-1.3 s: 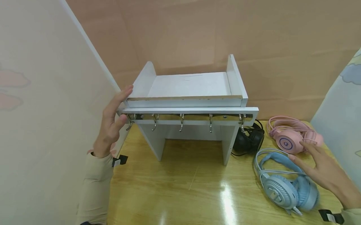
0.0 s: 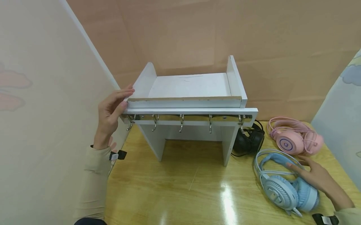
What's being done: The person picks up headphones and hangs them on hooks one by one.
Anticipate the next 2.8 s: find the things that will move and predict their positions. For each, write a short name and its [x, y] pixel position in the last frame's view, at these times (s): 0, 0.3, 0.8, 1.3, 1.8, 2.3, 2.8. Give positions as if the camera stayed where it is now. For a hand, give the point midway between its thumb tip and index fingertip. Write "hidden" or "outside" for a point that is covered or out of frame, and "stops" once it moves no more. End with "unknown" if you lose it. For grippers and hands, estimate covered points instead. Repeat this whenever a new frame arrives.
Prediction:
right hand: [300, 160] [300, 163] [298, 167] [301, 167] [303, 170] [302, 165] [302, 167]

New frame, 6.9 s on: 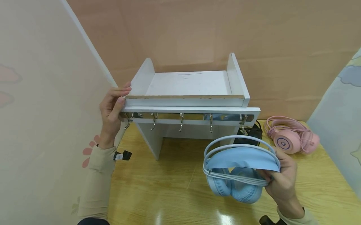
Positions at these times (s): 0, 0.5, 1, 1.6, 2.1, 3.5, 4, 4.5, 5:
light blue headphones: hidden hidden [226, 169] [218, 169] [209, 169] [194, 167] [189, 166] [183, 167] [177, 165]

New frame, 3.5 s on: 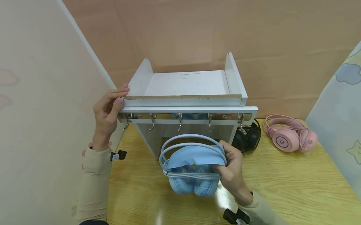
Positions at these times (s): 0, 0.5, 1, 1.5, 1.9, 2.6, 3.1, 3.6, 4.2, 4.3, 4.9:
light blue headphones: [193, 167] [188, 166] [182, 166] [176, 165] [171, 165] [163, 164] [159, 162] [155, 161] [149, 160] [149, 159] [143, 160]
right hand: [216, 161] [212, 161] [206, 161] [199, 159] [194, 161] [186, 157] [181, 156] [174, 155] [166, 153] [165, 154] [156, 153]

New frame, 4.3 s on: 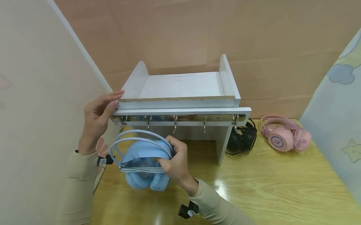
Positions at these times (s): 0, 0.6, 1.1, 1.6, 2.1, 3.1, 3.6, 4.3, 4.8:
light blue headphones: [144, 161] [138, 162] [137, 161] [137, 160] [138, 156] [136, 155] [135, 154] [134, 154] [132, 152]
right hand: [160, 155] [152, 155] [149, 153] [147, 152] [147, 150] [142, 150] [140, 148] stops

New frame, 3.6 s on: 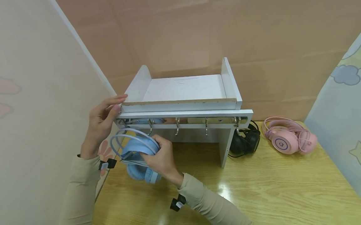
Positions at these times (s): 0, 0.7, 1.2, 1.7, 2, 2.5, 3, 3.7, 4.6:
right hand: [143, 150] [142, 149] [141, 148] [141, 147] [140, 147] [142, 147] [148, 147] [167, 149] [197, 147]

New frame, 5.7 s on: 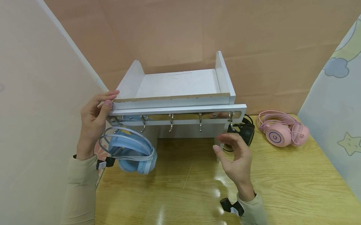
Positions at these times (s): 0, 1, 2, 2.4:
right hand: [222, 143] [238, 130] [251, 115] unknown

